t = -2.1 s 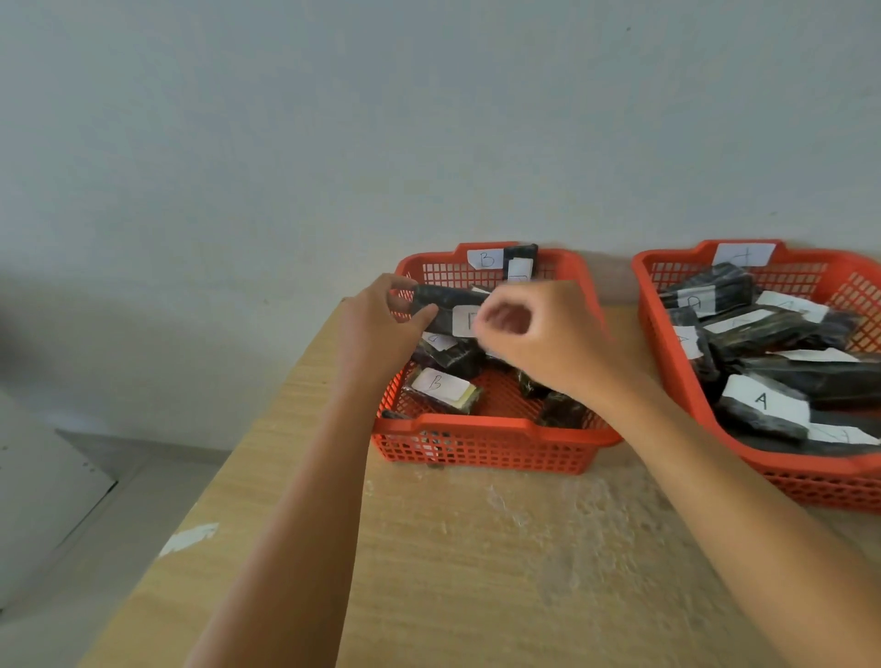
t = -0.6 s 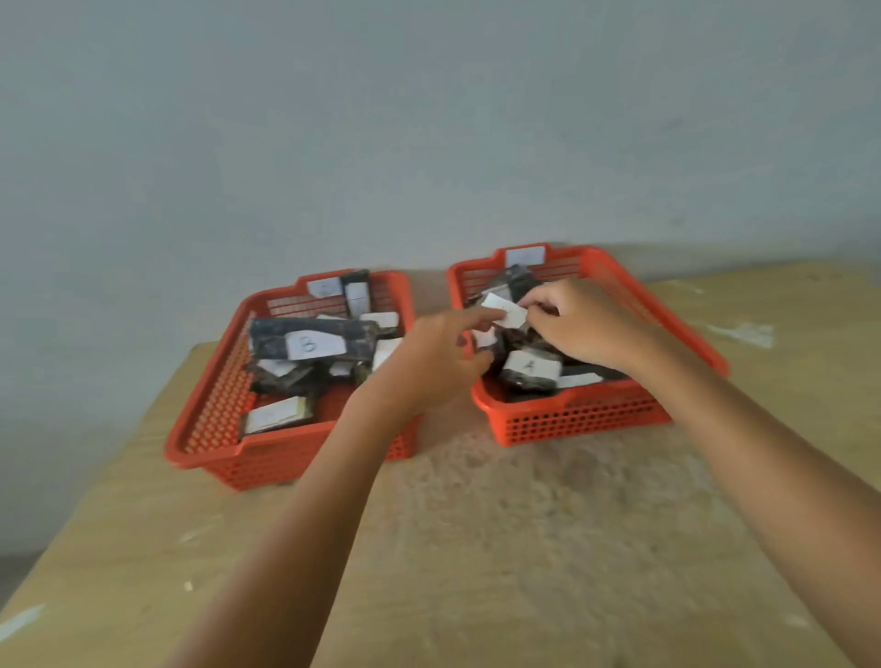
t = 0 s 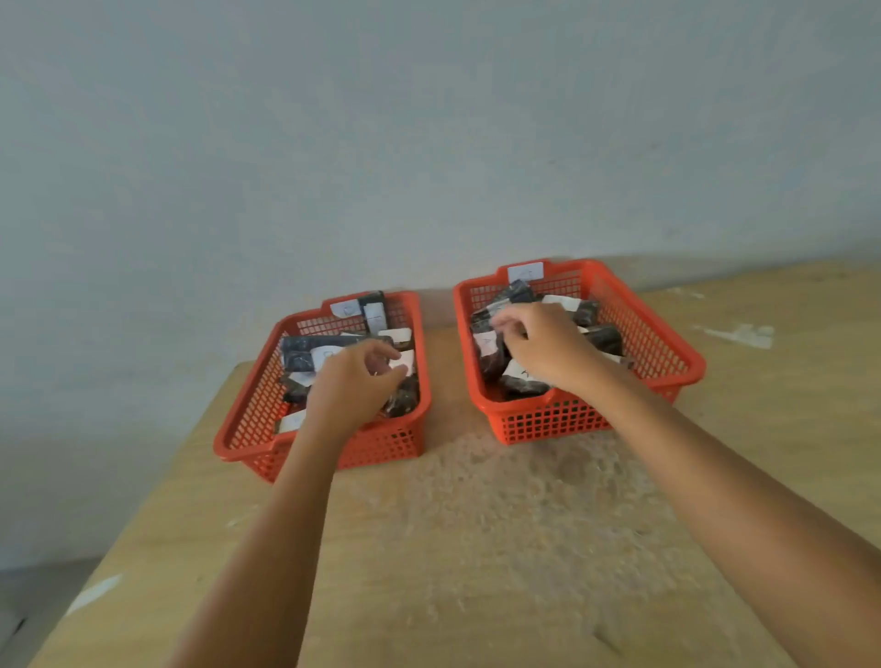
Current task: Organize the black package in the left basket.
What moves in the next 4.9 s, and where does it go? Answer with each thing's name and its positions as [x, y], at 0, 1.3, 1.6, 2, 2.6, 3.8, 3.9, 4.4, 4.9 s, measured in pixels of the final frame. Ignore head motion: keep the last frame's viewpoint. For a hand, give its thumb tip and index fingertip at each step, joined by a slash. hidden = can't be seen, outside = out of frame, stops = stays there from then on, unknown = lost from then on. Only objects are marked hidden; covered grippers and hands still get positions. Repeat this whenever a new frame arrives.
long black package labeled B: [325, 353] [325, 353] [325, 353] [325, 353] [325, 353] [325, 353] [325, 353] [332, 349] [300, 346]
flat yellow-edged package: [293, 421] [293, 421] [293, 421] [293, 421] [293, 421] [305, 412] [315, 409] [301, 401] [301, 401]
small black box package labeled B: hidden hidden hidden hidden [353, 404] [387, 408] stops
left hand: [405, 369]/[401, 359] [301, 380]/[316, 374] [323, 402]/[324, 378] [330, 436]/[336, 382] [355, 396]/[364, 400] [339, 402]/[327, 391] [333, 433]/[327, 403] [341, 366]/[351, 324] [298, 342]/[317, 330]
right hand: [511, 325]/[492, 322] [384, 360]/[373, 354] [371, 380]/[375, 361] [377, 405]/[372, 359] [382, 391]/[372, 362] [382, 393]/[385, 364] [383, 394]/[383, 364] [378, 398]/[382, 364] [376, 398]/[384, 365]

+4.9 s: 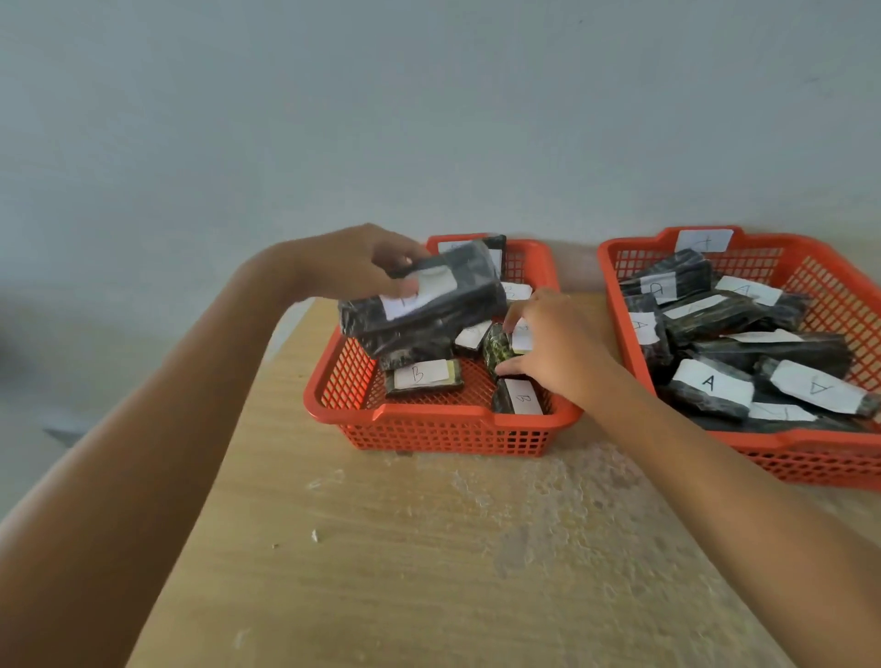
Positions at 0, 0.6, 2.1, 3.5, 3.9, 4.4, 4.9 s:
long black package labeled B: [423, 298] [419, 396] stops
chunky green-black package: [505, 346] [506, 345] [504, 343] [487, 327] [518, 277] [491, 304] [479, 340]
thin flat black package labeled B: hidden [413, 296] [413, 296] [403, 282] [464, 347] [476, 372] [476, 372]
left hand: [415, 289]/[440, 277] [414, 399]/[445, 380] [424, 335]/[427, 328] [394, 295]/[389, 291] [456, 363]/[462, 355] [416, 373]/[435, 364] [419, 295]/[430, 293]
right hand: [491, 373]/[506, 333] [493, 369]/[502, 336] [492, 365]/[493, 307] [477, 346]/[480, 312] [505, 288]/[514, 259] [477, 325]/[473, 294] [496, 356]/[460, 330]

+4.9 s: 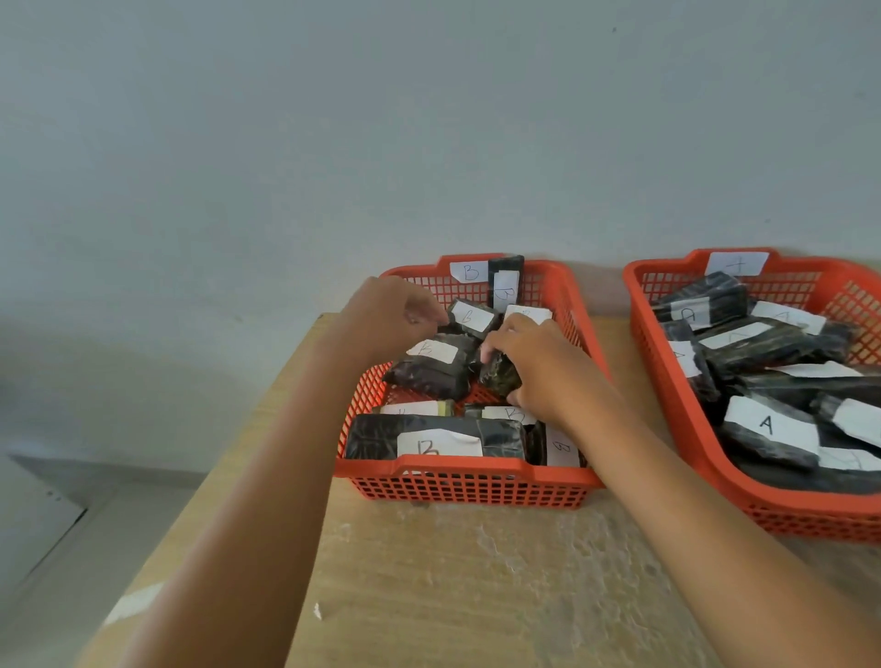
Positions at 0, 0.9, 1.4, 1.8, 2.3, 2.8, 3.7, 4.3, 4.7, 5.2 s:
chunky green-black package: [501, 372] [513, 338] [512, 345] [509, 348] [517, 329] [527, 318] [524, 321] [525, 316] [524, 318] [500, 322]
small narrow black package: [491, 359] [491, 359] [491, 359] [480, 358] [496, 361] [520, 374] [511, 374] [523, 378] stops
left hand: [435, 321]/[446, 320] [470, 372]/[453, 349] [396, 330]/[437, 305] [473, 369]/[463, 339] [492, 376]/[481, 360] [500, 422]/[539, 411] [463, 359]/[456, 344] [499, 421]/[525, 398] [456, 394]/[471, 352] [509, 299]/[511, 288]
right hand: [520, 389]/[480, 360] [533, 357]/[495, 328] [534, 363]/[494, 336] [532, 366]/[492, 336] [547, 348]/[506, 315] [541, 337]/[521, 302] [542, 342]/[514, 310] [539, 341]/[520, 302] [538, 343]/[517, 304] [488, 353]/[494, 293]

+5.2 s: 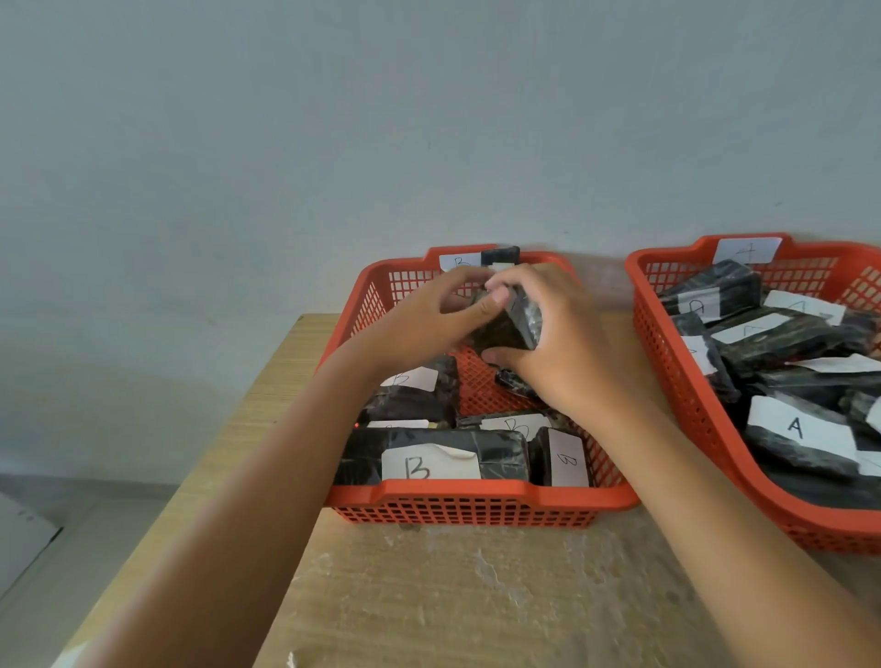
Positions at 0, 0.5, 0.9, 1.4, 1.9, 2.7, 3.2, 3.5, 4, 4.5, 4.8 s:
chunky green-black package: [496, 321] [447, 308] [443, 311] [495, 374] [483, 375] [492, 379] stops
small narrow black package: [515, 383] [515, 383] [516, 369] [541, 290] [539, 308] [536, 334] [550, 381] stops
small glossy gray-black package: [526, 317] [505, 304] [515, 309] [572, 274] [565, 272] [575, 262] [544, 270] [545, 268] [446, 248] [382, 248] [390, 261]
left hand: [504, 294]/[505, 282] [422, 275]/[454, 263] [441, 283]/[457, 272] [485, 353]/[487, 346] [463, 343]/[488, 336] [545, 364]/[526, 315] [552, 383]/[544, 342] [512, 296]/[513, 312] [447, 240]/[445, 229] [402, 247]/[386, 251] [409, 263]/[401, 249]
right hand: [482, 355]/[487, 288] [500, 320]/[480, 287] [533, 376]/[505, 319] [540, 306]/[552, 254] [526, 325]/[527, 272] [560, 273]/[571, 223] [530, 274]/[556, 233] [537, 273]/[556, 243] [520, 269]/[520, 258] [471, 321]/[478, 298] [487, 322]/[466, 288]

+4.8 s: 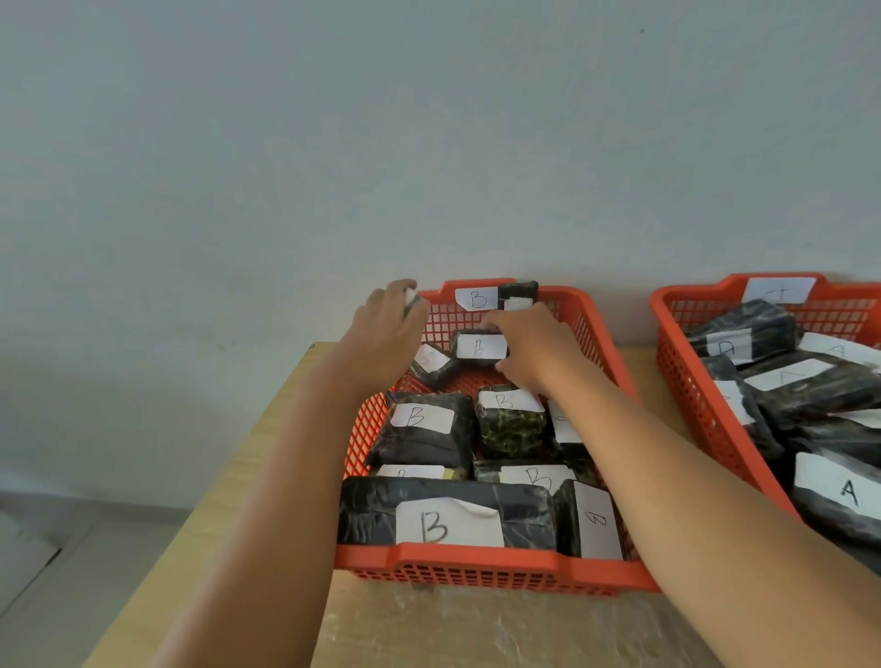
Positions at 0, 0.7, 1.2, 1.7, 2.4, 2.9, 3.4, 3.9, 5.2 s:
small glossy gray-black package: [409, 300] [412, 337] [418, 374] [424, 381] stops
small rectangular black package labeled B: [480, 347] [475, 347] [471, 347] [484, 344] [487, 343] [494, 334] [490, 350] stops
slim black package labeled B: [518, 300] [518, 300] [518, 300] [518, 300] [518, 300] [547, 287] [512, 276] [501, 366] [509, 383]
left hand: [427, 299]/[418, 283] [404, 327]/[412, 305] [408, 358]/[428, 347] [403, 331]/[447, 321] [442, 324]/[437, 305] [478, 313]/[465, 307] [465, 258]/[467, 261] [474, 369]/[455, 360] [447, 356]/[459, 335]
right hand: [505, 359]/[483, 322] [450, 365]/[433, 347] [486, 355]/[462, 353] [522, 348]/[502, 335] [559, 308]/[536, 264] [569, 263]/[571, 257] [539, 261]/[546, 263] [548, 382]/[535, 329] [553, 345]/[549, 351]

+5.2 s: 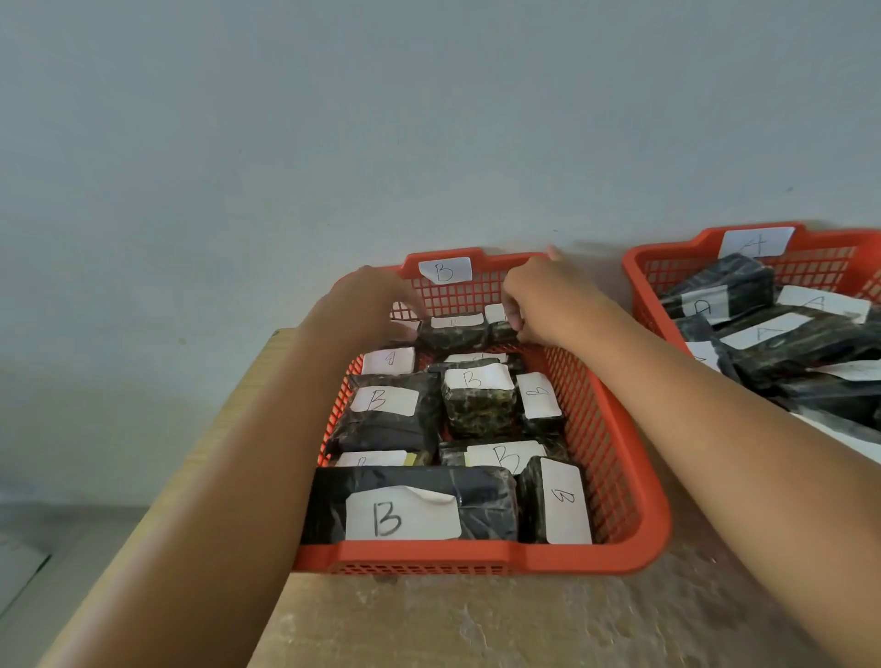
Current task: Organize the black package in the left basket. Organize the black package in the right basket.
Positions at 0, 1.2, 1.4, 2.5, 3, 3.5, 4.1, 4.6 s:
thick black package labeled A: [720, 292] [720, 292] [726, 292] [754, 290] [734, 292] [744, 259] [758, 298] [743, 299]
black package with long A label: [830, 309] [830, 309] [830, 309] [831, 308] [837, 312] outside outside outside
left hand: [412, 334]/[424, 312] [444, 300]/[456, 295] [469, 229]/[479, 210] [778, 302]/[755, 262] [720, 284]/[729, 268] [706, 246]/[730, 231] [781, 292]/[758, 276] [741, 226]/[726, 241]
right hand: [522, 315]/[518, 323] [490, 306]/[479, 303] [541, 238]/[527, 234] [841, 336]/[826, 288] [879, 332]/[824, 290] [857, 279]/outside [864, 263]/outside [872, 254]/outside

